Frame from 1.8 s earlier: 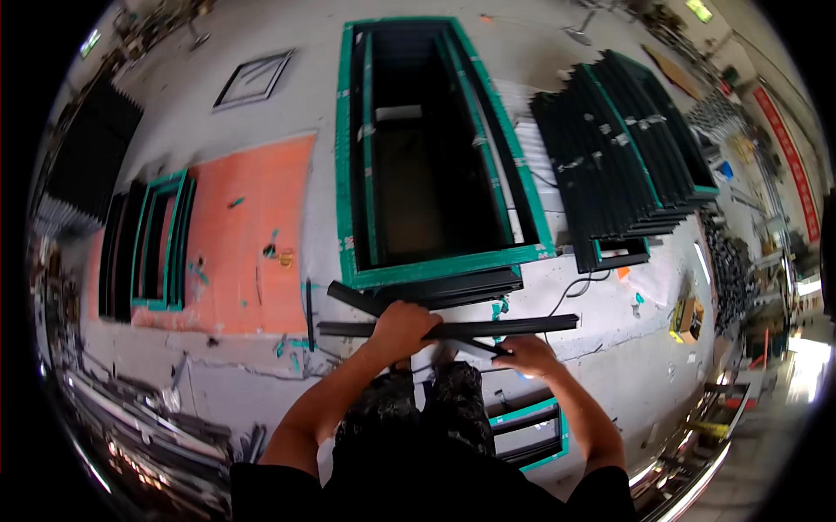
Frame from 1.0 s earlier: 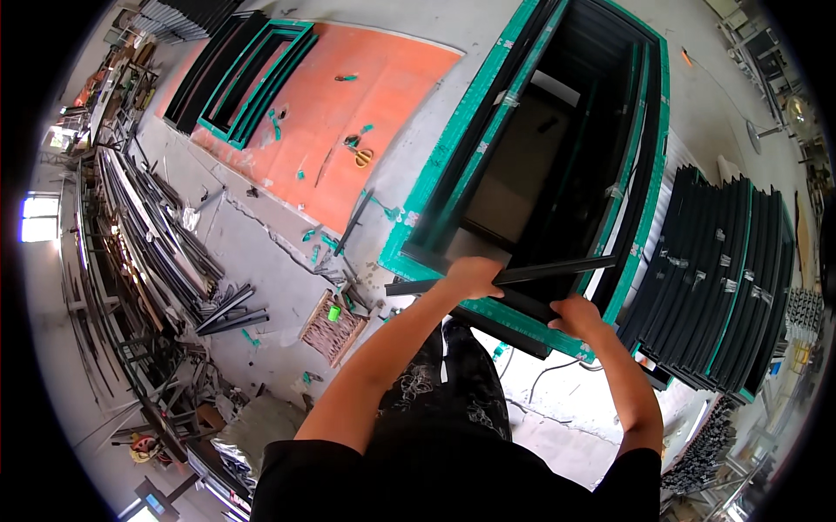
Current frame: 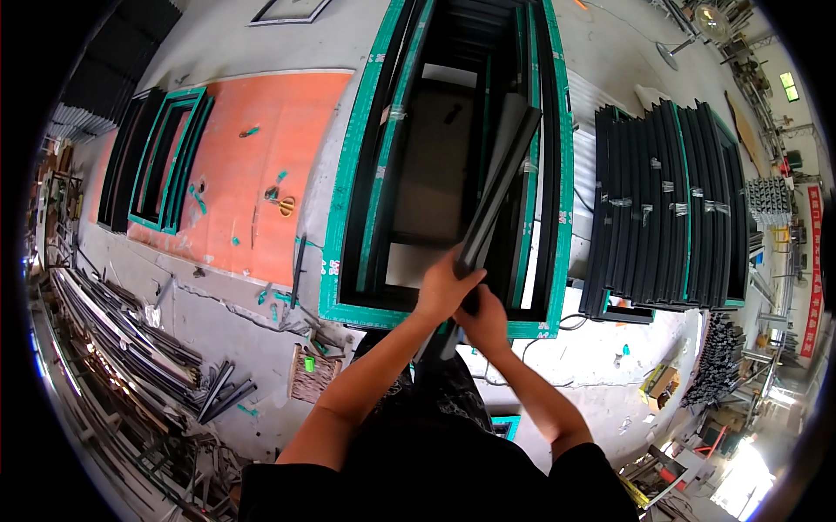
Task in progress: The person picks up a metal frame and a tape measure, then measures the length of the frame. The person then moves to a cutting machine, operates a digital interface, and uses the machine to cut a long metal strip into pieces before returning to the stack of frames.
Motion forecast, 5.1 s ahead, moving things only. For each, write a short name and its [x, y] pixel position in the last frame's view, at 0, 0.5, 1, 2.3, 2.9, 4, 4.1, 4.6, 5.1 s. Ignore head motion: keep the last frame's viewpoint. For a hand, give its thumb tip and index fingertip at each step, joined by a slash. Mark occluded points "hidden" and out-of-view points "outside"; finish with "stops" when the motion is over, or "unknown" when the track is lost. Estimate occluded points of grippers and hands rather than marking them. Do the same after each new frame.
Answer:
black metal strip: [486, 224] [461, 283] [448, 304] [453, 230] [428, 253] [415, 250] [410, 250] [437, 301] [423, 302]
black metal strip: [475, 228] [442, 303] [461, 313] [451, 289] [432, 290] [426, 299] [425, 297] [438, 307] [449, 310]
blue and white tape measure: hidden hidden hidden hidden [568, 264] [566, 231] stops
left hand: [483, 272]/[463, 244] [430, 315]/[429, 301] [438, 312]/[442, 284] [451, 279]/[437, 264] [416, 312]/[414, 293] [411, 315]/[409, 296] [409, 314]/[407, 296] [418, 313]/[425, 290] [409, 312]/[411, 295]
right hand: [451, 306]/[468, 296] [495, 289]/[491, 273] [506, 312]/[512, 296] [448, 307]/[462, 298] [576, 234]/[581, 230] [575, 231]/[583, 235] [564, 232]/[579, 223] [484, 310]/[487, 294] [471, 315]/[476, 301]

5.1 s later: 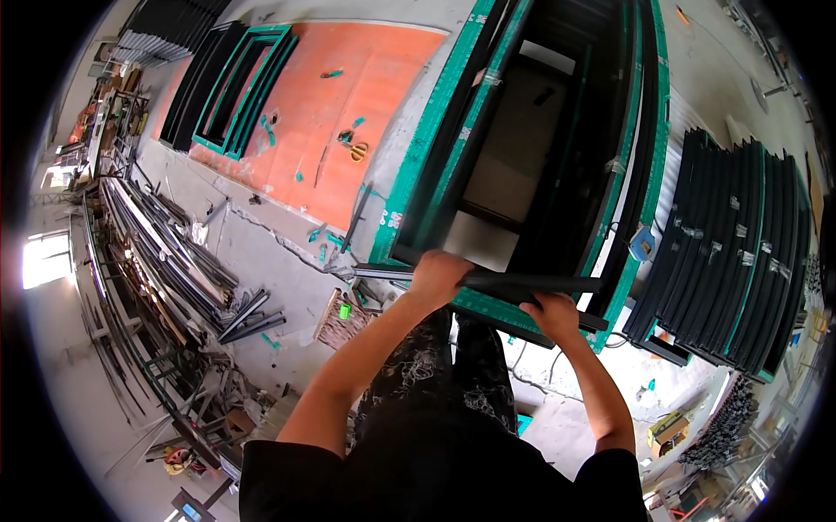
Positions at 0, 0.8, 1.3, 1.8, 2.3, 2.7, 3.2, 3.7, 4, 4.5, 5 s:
black metal strip: [478, 279] [485, 272] [473, 294] [469, 293] [402, 264] [289, 160] [284, 119] [376, 15] outside outside outside
black metal strip: [503, 295] [497, 292] [494, 292] [491, 294] [485, 285] [500, 300] stops
left hand: [461, 285]/[469, 269] [459, 283]/[456, 267] [449, 312]/[470, 271] [448, 303]/[467, 272] [391, 297]/[381, 275] [298, 201]/[293, 204] [271, 135]/[279, 149] [359, 22]/[370, 41] outside outside outside
right hand: [523, 306]/[532, 293] [515, 301]/[521, 301] [505, 333]/[525, 292] [514, 327]/[529, 294] [508, 322]/[526, 288] [404, 187]/[445, 171] [418, 195]/[448, 176] [410, 197]/[450, 200] [395, 189]/[440, 193] outside outside

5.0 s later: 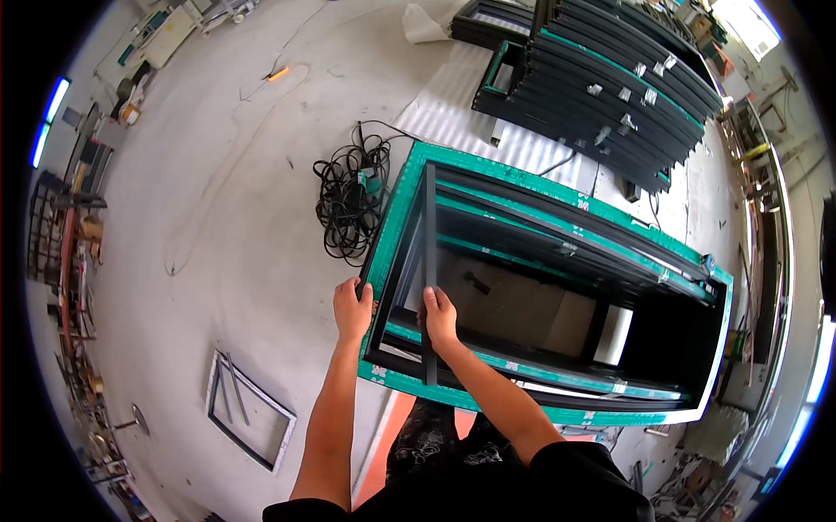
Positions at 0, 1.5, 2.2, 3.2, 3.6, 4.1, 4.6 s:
black metal strip: [430, 274] [386, 257] stops
blue and white tape measure: [707, 264] [707, 264] [699, 260] [678, 447] [733, 421] [713, 411] [726, 417]
left hand: [367, 286]/[359, 281] [385, 278]/[364, 260] [590, 406]/[592, 393] [666, 440]/[662, 431] [597, 393]/[595, 398] [673, 396]/[672, 397] [561, 412]/[563, 413]
right hand: [426, 288]/[420, 293] [437, 322]/[443, 317] [690, 273]/[702, 245] [678, 433]/[647, 429] [705, 411]/[700, 412] [699, 405]/[697, 411] [706, 407]/[704, 407]

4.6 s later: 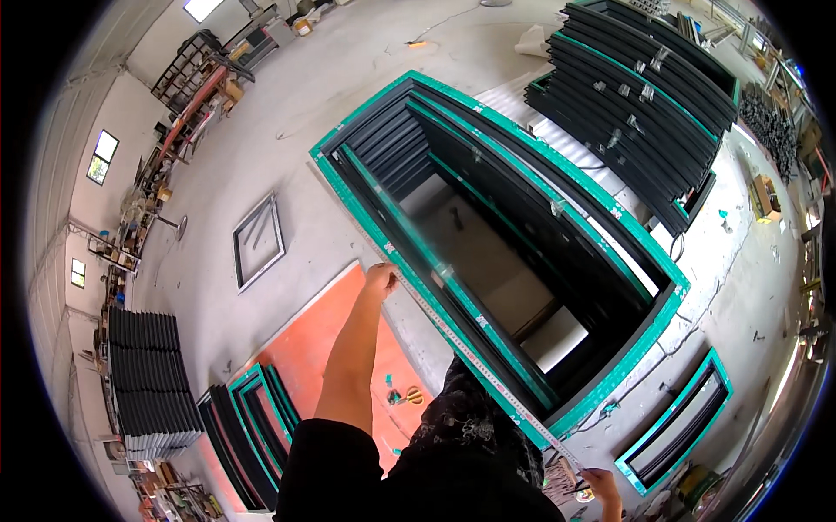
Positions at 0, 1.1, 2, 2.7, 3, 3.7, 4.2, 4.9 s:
blue and white tape measure: [585, 492] [579, 475] [591, 455] [589, 456] [586, 457] [583, 458] [644, 430] [709, 322]
left hand: [394, 264]/[396, 267] [405, 281]/[404, 283] [398, 256]/[394, 258] [397, 254]/[392, 254] [396, 253]/[391, 254] [396, 253]/[392, 253] [453, 227]/[455, 224] [538, 167]/[538, 167]
right hand: [583, 474]/[581, 474] [574, 468]/[575, 472] [576, 461]/[577, 464] [575, 460]/[578, 462] [573, 460]/[578, 460] [571, 461]/[576, 459] [617, 448]/[619, 445] [700, 352]/[701, 353]

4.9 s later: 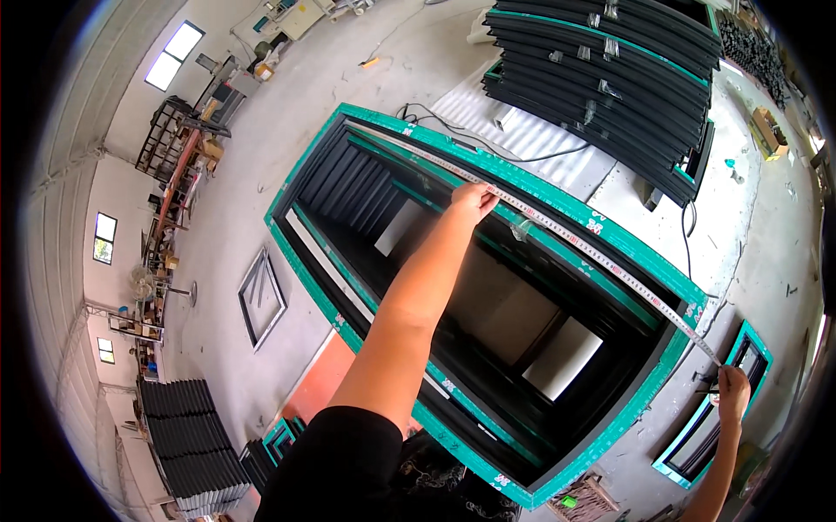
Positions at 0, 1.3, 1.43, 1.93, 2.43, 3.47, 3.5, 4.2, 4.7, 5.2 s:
blue and white tape measure: [725, 381] [722, 362] [719, 363] [728, 357] [724, 348] [584, 481] [571, 489] [531, 495] [540, 491] [540, 491]
left hand: [487, 183]/[488, 183] [490, 179]/[490, 178] [489, 178]/[488, 177] [494, 173]/[493, 174] [475, 167]/[475, 169] [483, 289]/[494, 297] [480, 312]/[492, 322] [449, 397]/[453, 401] [483, 463]/[483, 462] outside
right hand: [724, 373]/[726, 372] [724, 358]/[726, 355] [723, 358]/[725, 355] [725, 352]/[728, 351] [719, 343]/[723, 342] [577, 463]/[595, 449] [556, 475]/[574, 459] [558, 484]/[562, 486] [534, 512]/[536, 509] outside

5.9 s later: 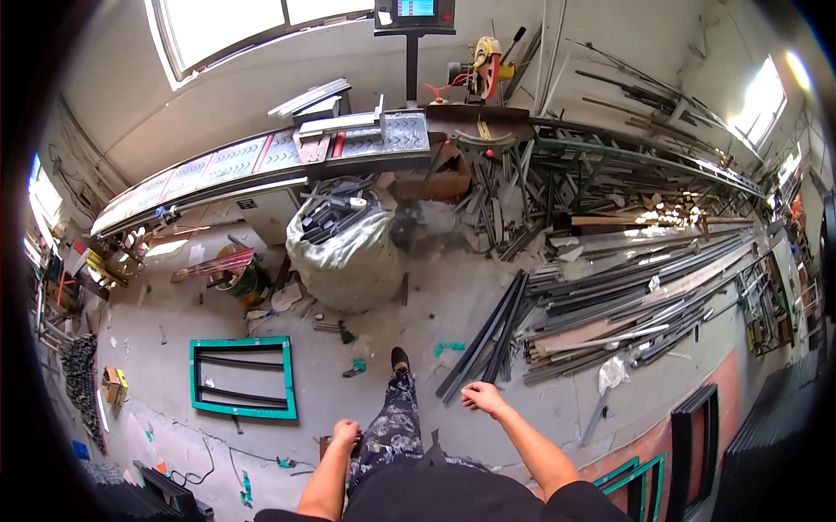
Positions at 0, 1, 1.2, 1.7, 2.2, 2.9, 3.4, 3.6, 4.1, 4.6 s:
left hand: [358, 424]/[360, 426] [399, 245]/[397, 250] [394, 233]/[397, 236] [368, 216]/[371, 218] [380, 204]/[383, 207] [378, 204]/[381, 206] [377, 204]/[379, 206] [380, 201]/[382, 202] stops
right hand: [462, 391]/[461, 393] [456, 86]/[454, 89] [425, 35]/[426, 27] [419, 20]/[418, 11] [407, 21]/[402, 12] stops

